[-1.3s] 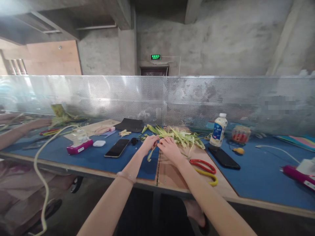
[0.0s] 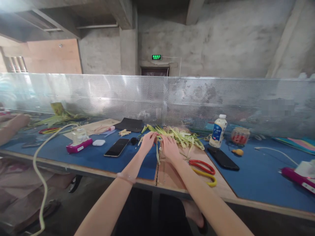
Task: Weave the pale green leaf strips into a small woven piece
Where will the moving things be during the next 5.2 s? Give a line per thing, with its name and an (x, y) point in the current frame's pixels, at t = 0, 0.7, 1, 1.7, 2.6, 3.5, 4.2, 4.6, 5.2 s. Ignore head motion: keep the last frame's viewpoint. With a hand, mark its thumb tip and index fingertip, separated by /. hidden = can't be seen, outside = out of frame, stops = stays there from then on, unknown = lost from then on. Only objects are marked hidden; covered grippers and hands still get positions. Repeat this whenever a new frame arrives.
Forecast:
left hand: (157, 133)/(160, 136) (162, 140)/(164, 136) (160, 141)/(161, 142) (163, 143)/(164, 144) (163, 142)/(161, 139) (161, 138)/(159, 139) (161, 138)/(158, 139) (160, 138)/(158, 139) (162, 141)/(161, 142)
right hand: (162, 142)/(160, 135) (164, 141)/(162, 134) (165, 140)/(162, 140) (167, 140)/(165, 141) (166, 139)/(166, 139) (164, 142)/(162, 142) stops

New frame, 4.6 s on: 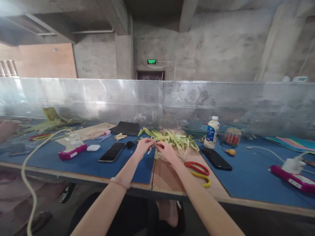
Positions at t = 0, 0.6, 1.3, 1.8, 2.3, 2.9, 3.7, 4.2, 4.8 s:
right hand: (157, 146)/(154, 145) (159, 146)/(157, 144) (159, 147)/(156, 143) (159, 146)/(156, 146) (157, 148)/(154, 144) (156, 144)/(156, 145) (160, 140)/(160, 144) (160, 142)/(159, 144) (159, 144)/(158, 143)

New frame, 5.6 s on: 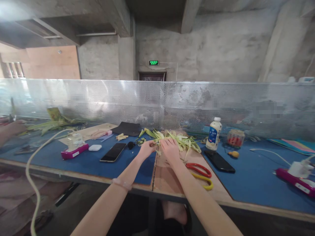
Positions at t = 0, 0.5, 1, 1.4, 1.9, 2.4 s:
left hand: (158, 147)/(157, 146) (160, 150)/(161, 150) (163, 151)/(163, 150) (162, 151)/(165, 150) (163, 147)/(163, 149) (161, 146)/(160, 148)

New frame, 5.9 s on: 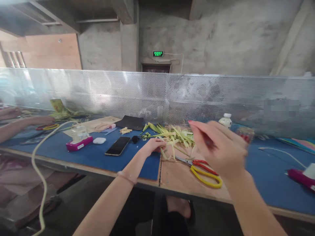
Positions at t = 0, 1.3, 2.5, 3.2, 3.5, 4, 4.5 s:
right hand: (188, 137)/(181, 134) (170, 141)/(170, 144) (165, 146)/(167, 146) (165, 142)/(169, 144) (163, 143)/(167, 145) (164, 143)/(166, 146) (162, 143)/(163, 145)

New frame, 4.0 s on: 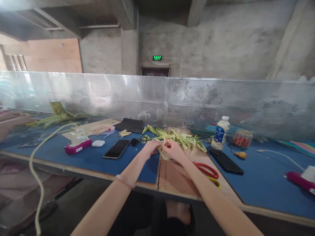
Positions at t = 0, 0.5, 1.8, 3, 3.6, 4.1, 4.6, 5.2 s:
left hand: (163, 143)/(162, 145) (163, 144)/(162, 145) (162, 142)/(163, 145) (160, 140)/(163, 141) (160, 140)/(162, 140) (159, 141)/(161, 142) (158, 140)/(160, 143) (157, 136)/(159, 142)

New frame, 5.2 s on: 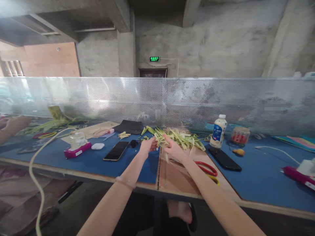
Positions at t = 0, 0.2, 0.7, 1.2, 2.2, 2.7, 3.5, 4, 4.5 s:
small woven piece of pale green leaf strips: (160, 141) (159, 142) (161, 142) (162, 141) (166, 139) (168, 138) (166, 140) stops
left hand: (156, 137)/(158, 142) (156, 138)/(157, 143) (156, 139)/(157, 142) (155, 138)/(155, 144) (154, 137)/(153, 143) (145, 135)/(146, 139) (161, 144)/(163, 142) (160, 143)/(161, 143) (159, 140)/(159, 141)

